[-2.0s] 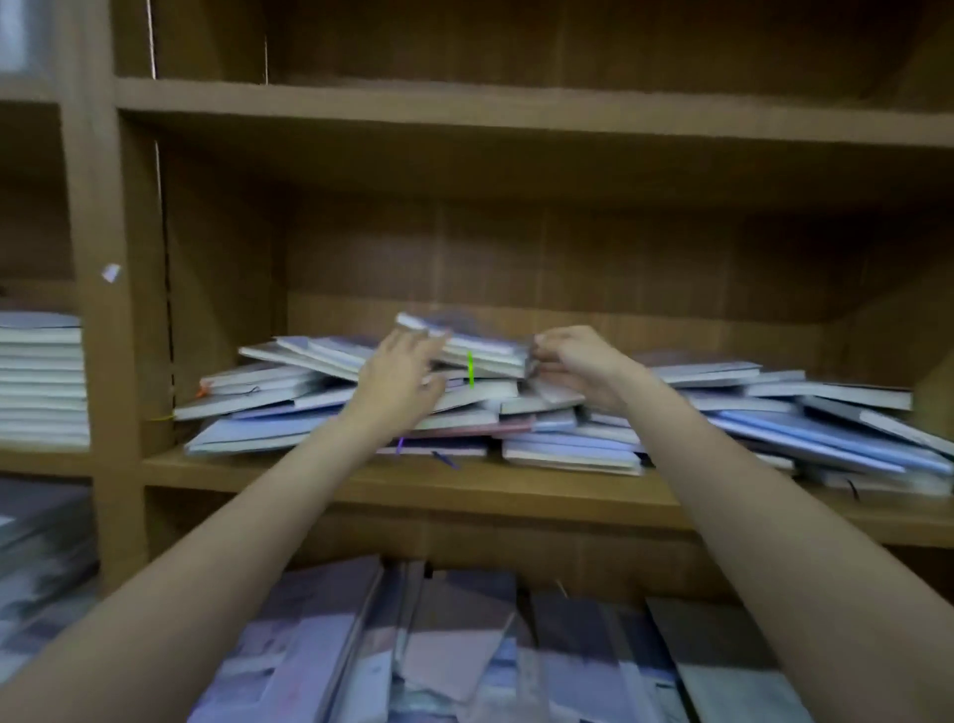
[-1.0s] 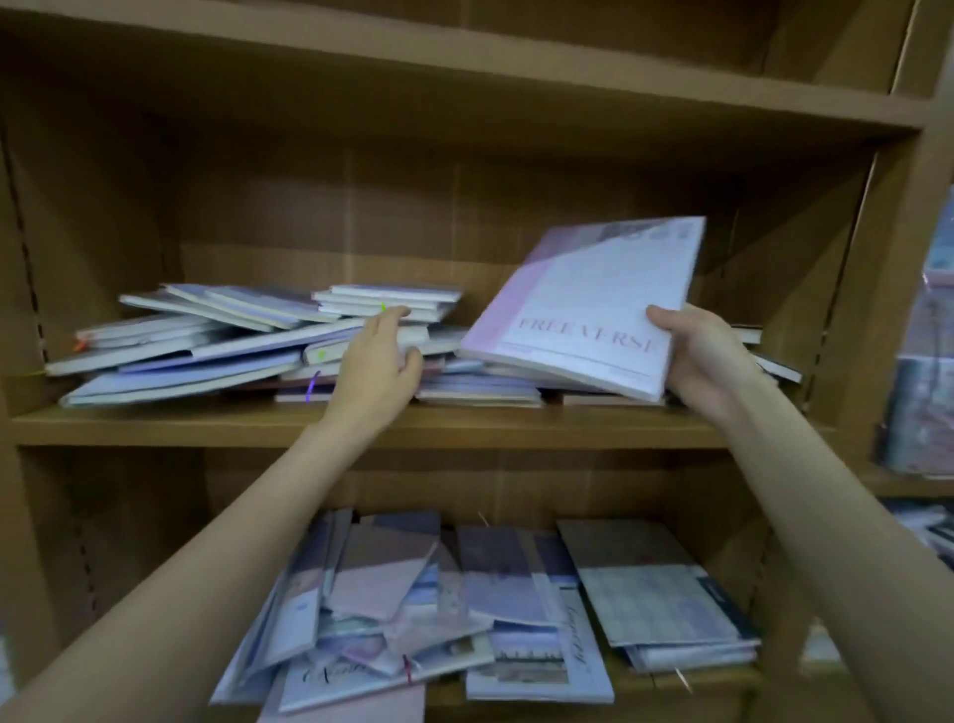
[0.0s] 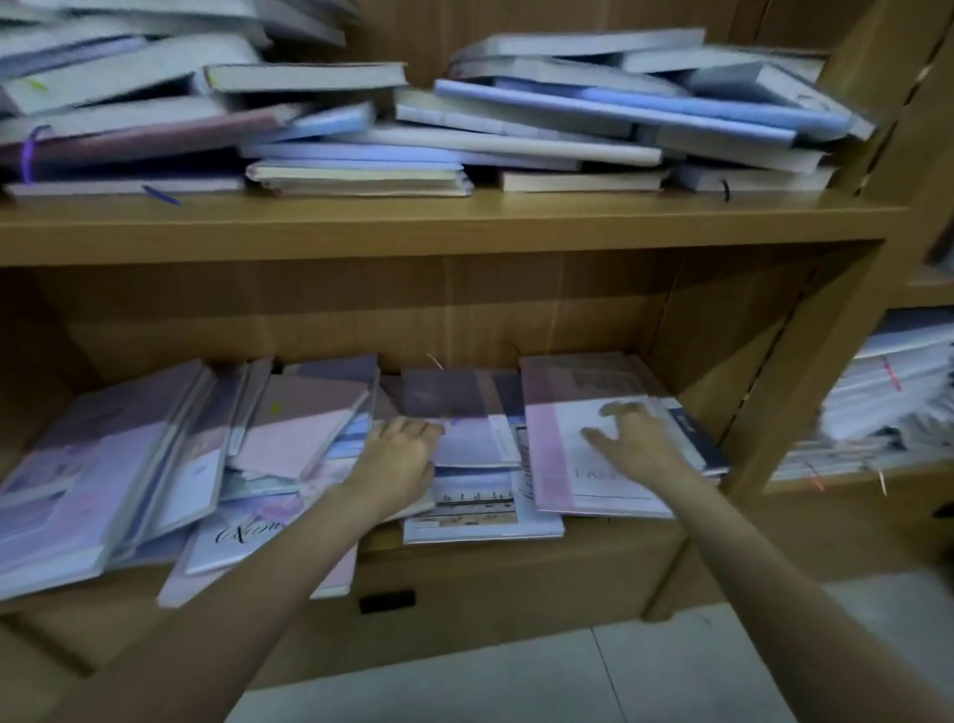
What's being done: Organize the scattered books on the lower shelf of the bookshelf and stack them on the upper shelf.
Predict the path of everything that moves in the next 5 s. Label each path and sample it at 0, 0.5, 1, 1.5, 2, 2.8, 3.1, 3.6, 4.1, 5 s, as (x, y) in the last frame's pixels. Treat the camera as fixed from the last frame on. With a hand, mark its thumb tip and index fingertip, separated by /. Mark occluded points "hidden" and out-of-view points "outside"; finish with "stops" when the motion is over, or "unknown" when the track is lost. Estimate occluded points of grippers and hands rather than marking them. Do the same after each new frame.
white Free Verse notebook with lilac spine: (599, 432) (621, 406) (611, 409) stops
blue notebook with harbor painting: (459, 417) (459, 417) (459, 417) (453, 377) (448, 453) (454, 463) (445, 462) (532, 485) (498, 500) outside
pink panda notebook: (298, 425) (298, 425) (298, 425) (298, 425) (301, 423) (286, 426) (330, 373) (330, 512) (400, 498) outside
left hand: (432, 449)/(443, 410) (384, 538)/(410, 482) (331, 473)/(300, 418) (319, 459)/(302, 412) (292, 535)/(281, 473) (240, 555)/(251, 489) (282, 400)/(285, 386) (304, 360)/(291, 363) (240, 335)/(249, 328) (20, 46)/outside
right hand: (582, 429)/(606, 410) (580, 460)/(577, 415) (483, 459)/(466, 419) (534, 391)/(525, 370) (495, 465)/(515, 439) (529, 396)/(526, 399) (516, 411)/(508, 410) (587, 384)/(574, 399) (472, 341)/(437, 362) outside

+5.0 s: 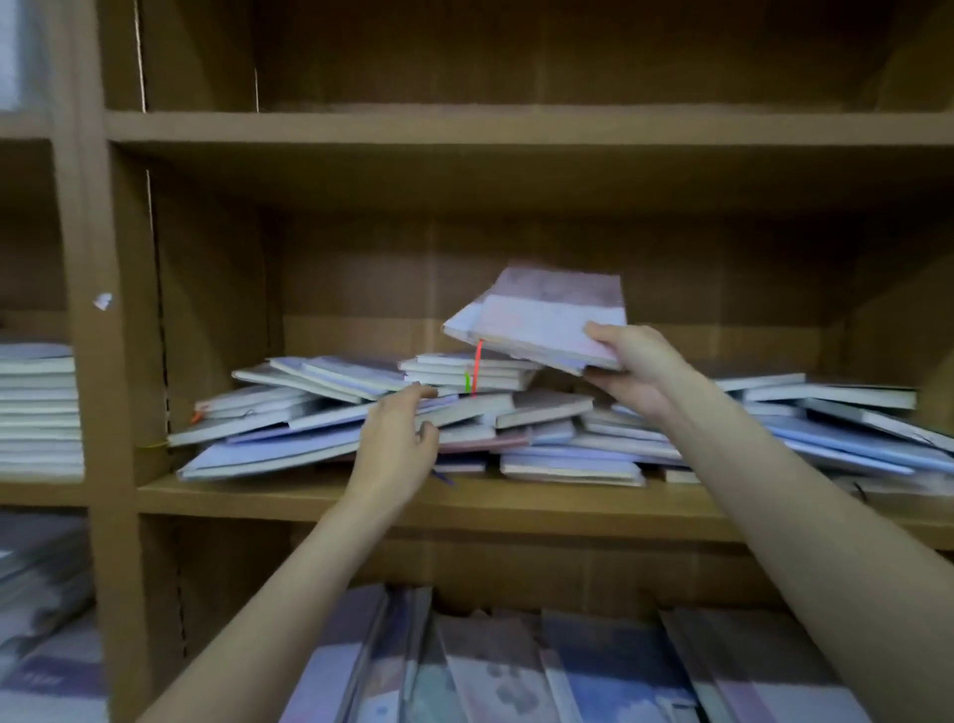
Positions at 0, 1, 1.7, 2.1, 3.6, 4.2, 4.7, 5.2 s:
blue notebook with harbor painting: (471, 321) (516, 347) stops
pink panda notebook: (549, 313) (496, 355) stops
blue cloud notebook: (619, 671) (624, 709) (504, 693) (512, 720) (681, 333) (614, 373) (580, 378) (580, 378)
pink panda notebook: (499, 671) (499, 671) (454, 715) outside (654, 382) (616, 392) (601, 387) (601, 387)
blue notebook with curved chain pattern: (857, 443) (857, 443) (857, 443) (857, 443) (857, 443) (857, 443) (857, 443) (826, 437)
left hand: (424, 415)/(433, 381) outside/(479, 689) outside/(451, 720) outside (536, 419)/(544, 396) (564, 452)/(581, 403) (620, 440)/(620, 404) (700, 461)/(720, 417)
right hand: (577, 328)/(575, 325) outside outside/(486, 698) outside/(555, 702) (730, 346)/(723, 327) (688, 402)/(672, 366) (817, 396)/(808, 377) (877, 468)/(871, 433)

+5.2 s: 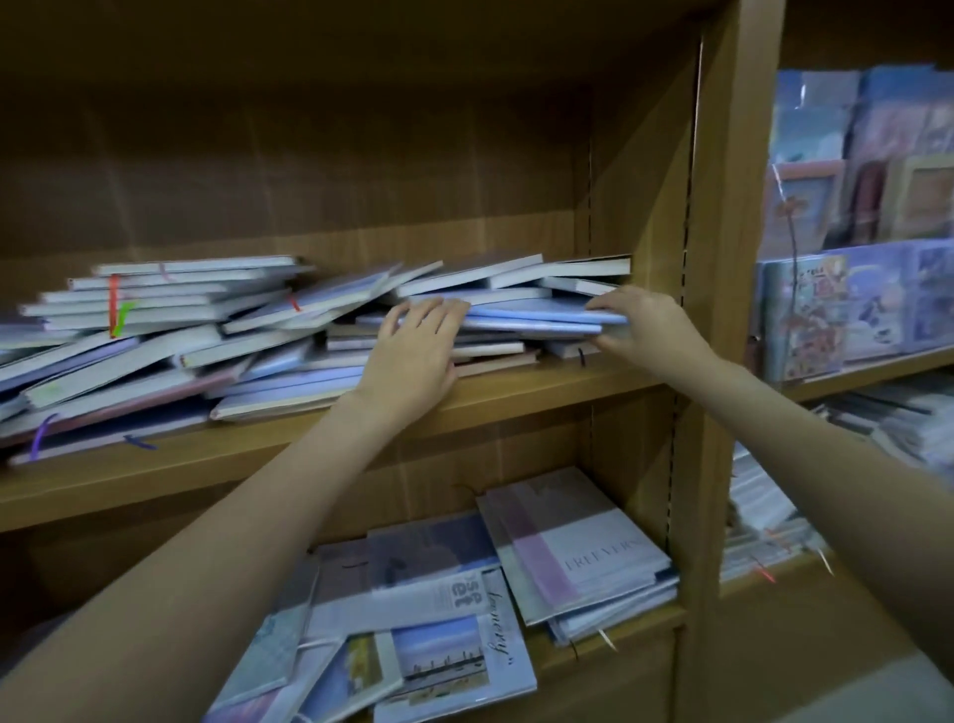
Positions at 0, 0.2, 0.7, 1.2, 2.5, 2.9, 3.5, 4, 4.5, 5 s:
blue Journey notebook with pier photo: (522, 323) (522, 323) (522, 323) (473, 325) (430, 249) (456, 256) (398, 691) (404, 624) (576, 542) (567, 530)
blue notebook with curved chain pattern: (549, 313) (557, 315) (569, 293) (557, 304) (586, 296) stops
left hand: (442, 359)/(457, 311) (454, 351)/(472, 310) (496, 350)/(515, 320) (386, 344)/(381, 344) (287, 307)/(306, 232) (277, 367)/(301, 288) (321, 704)/(315, 640) (339, 604)/(331, 568) (377, 640)/(384, 601) (295, 718)/(308, 656)
right hand: (586, 333)/(584, 302) (605, 328)/(587, 302) (608, 291)/(596, 275) (632, 310)/(637, 306) (454, 186)/(424, 172) (516, 187)/(487, 163) outside (488, 690)/(485, 634) (543, 590)/(565, 540) (462, 632)/(465, 553)

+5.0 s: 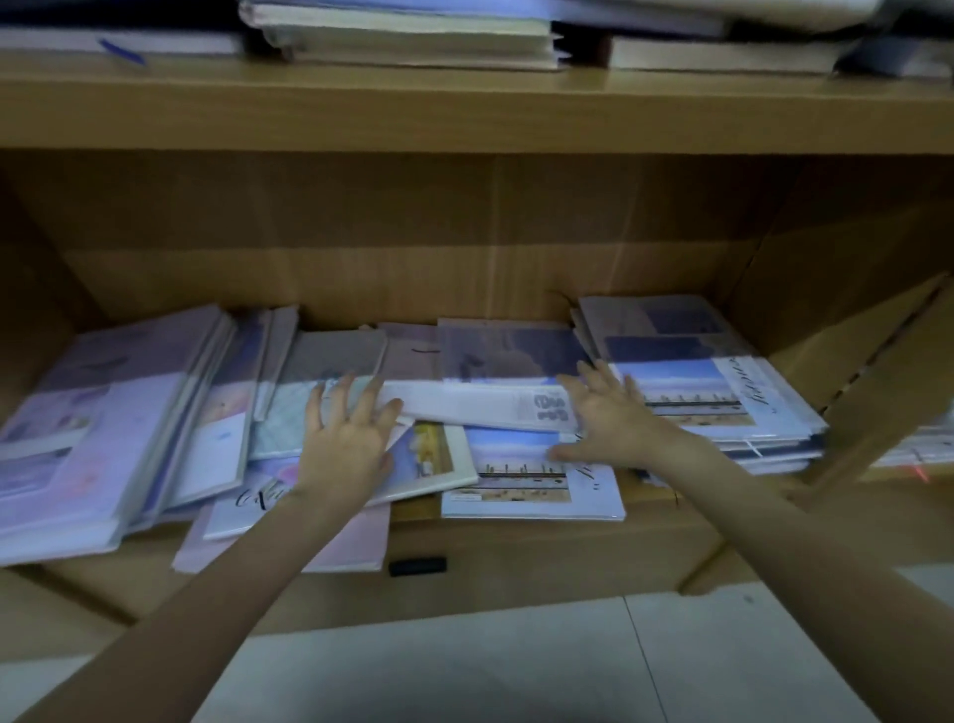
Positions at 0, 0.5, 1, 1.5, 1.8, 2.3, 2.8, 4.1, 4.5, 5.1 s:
blue cloud notebook: (510, 365) (507, 354) (467, 412) (500, 422) (506, 413) (513, 440) (522, 448) (628, 414) (777, 222) outside
white Free Verse notebook with lilac spine: (410, 370) (410, 370) (455, 482) (487, 535) (494, 532) (496, 544) (491, 543) (541, 428) stops
left hand: (357, 482)/(372, 430) (386, 427)/(341, 359) (309, 405)/(345, 415) (382, 542)/(388, 488) (388, 547)/(409, 497) (440, 577)/(453, 497) (432, 572)/(457, 504) (572, 473)/(561, 435) (553, 276)/(566, 199) outside
right hand: (548, 448)/(561, 367) (498, 376)/(485, 363) (572, 428)/(519, 400) (475, 514)/(495, 442) (529, 461)/(518, 424) (570, 530)/(534, 480) (541, 501)/(578, 481) (722, 453)/(712, 424) (807, 370)/(782, 321) outside

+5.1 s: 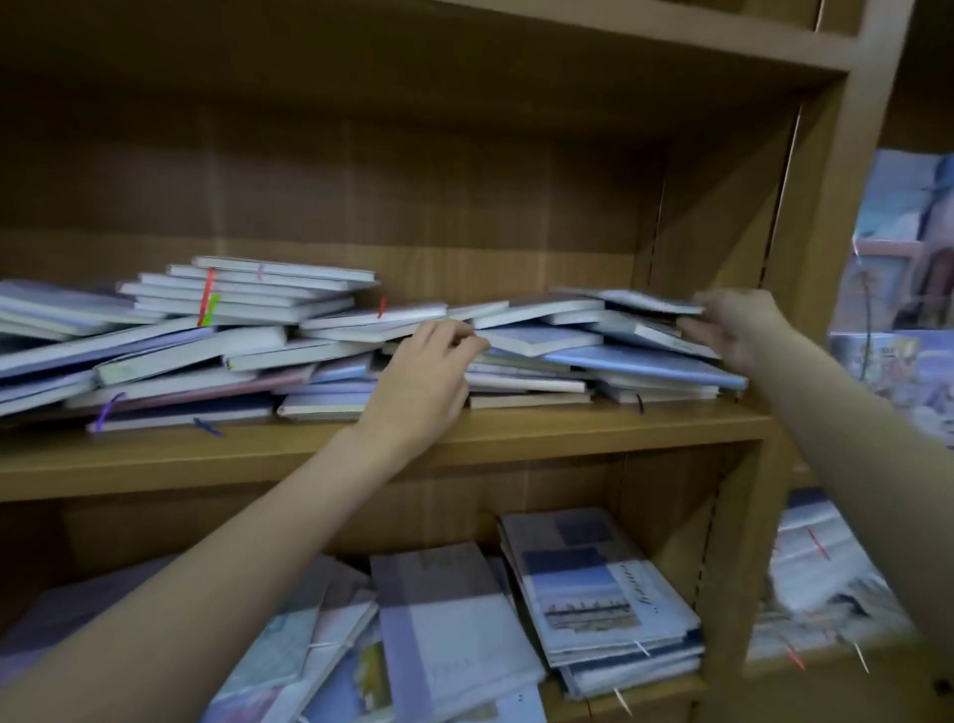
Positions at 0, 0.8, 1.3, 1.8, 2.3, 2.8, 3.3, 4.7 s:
blue cloud notebook: (629, 301) hidden hidden (663, 335) (663, 335) hidden hidden hidden
blue notebook with curved chain pattern: (648, 365) (574, 309) (566, 295) (529, 493) outside (471, 603) (451, 617) (394, 607)
Country notebook with yellow landscape: (358, 678) (358, 678) (358, 678) (358, 678) (358, 678) (358, 678) (358, 678) outside
mint green plaid notebook: (276, 641) (276, 641) (276, 641) (276, 641) (276, 641) (276, 641) (276, 641) (267, 612)
left hand: (447, 375)/(472, 349) (499, 331)/(510, 274) (489, 307)/(467, 218) (495, 523)/(466, 482) (370, 703)/(382, 676) (351, 650)/(364, 631) outside/(298, 681) (228, 702)/(241, 648)
right hand: (693, 300)/(702, 298) (641, 280)/(629, 267) (691, 285)/(684, 255) (552, 645)/(544, 577) outside (511, 610)/(526, 574) outside/(426, 643) (370, 692)/(367, 692)

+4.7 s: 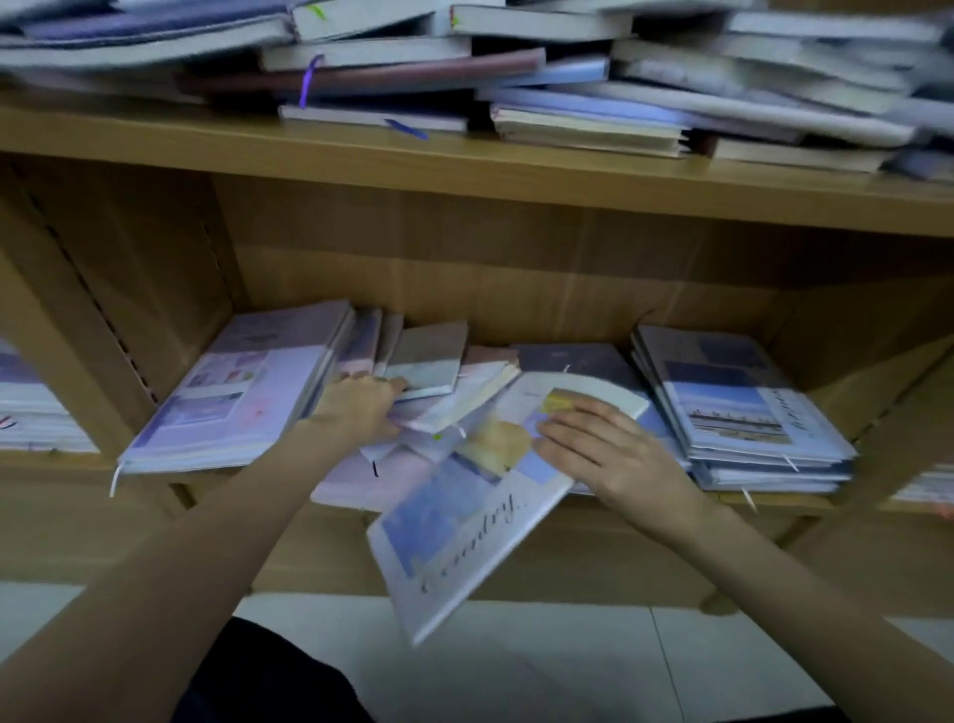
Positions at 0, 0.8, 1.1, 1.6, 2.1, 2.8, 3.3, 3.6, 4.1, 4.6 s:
Country notebook with yellow landscape: (492, 499) (610, 399) (597, 391) (578, 390) stops
white notebook with green sticker: hidden hidden hidden (466, 391) (459, 408) (439, 470) (463, 486) (541, 438) (551, 406) (544, 443)
mint green plaid notebook: (426, 361) (428, 378) (428, 378) (435, 315) (439, 315) (419, 355) (421, 374) stops
pink and blue sunset notebook: (465, 391) (483, 405) (480, 400) (449, 320) (451, 310) (461, 380) (437, 447) stops
pale blue notebook with label: hidden hidden hidden (403, 414) (412, 395) (397, 473) stops
left hand: (402, 421)/(406, 385) (462, 469)/(435, 406) (455, 440)/(446, 400) (424, 323)/(422, 311) (426, 320)/(423, 307) (464, 410)/(442, 396) (351, 524)/(354, 462) (346, 491)/(372, 437) (336, 480)/(355, 458) (347, 494)/(385, 449)
right hand: (558, 433)/(544, 435) (582, 509)/(567, 440) (568, 454)/(553, 432) (432, 423)/(487, 403) (429, 391)/(443, 395) (459, 470)/(461, 471) (486, 506)/(490, 501) (592, 390)/(602, 402) (631, 406)/(613, 391) (575, 439)/(586, 414)

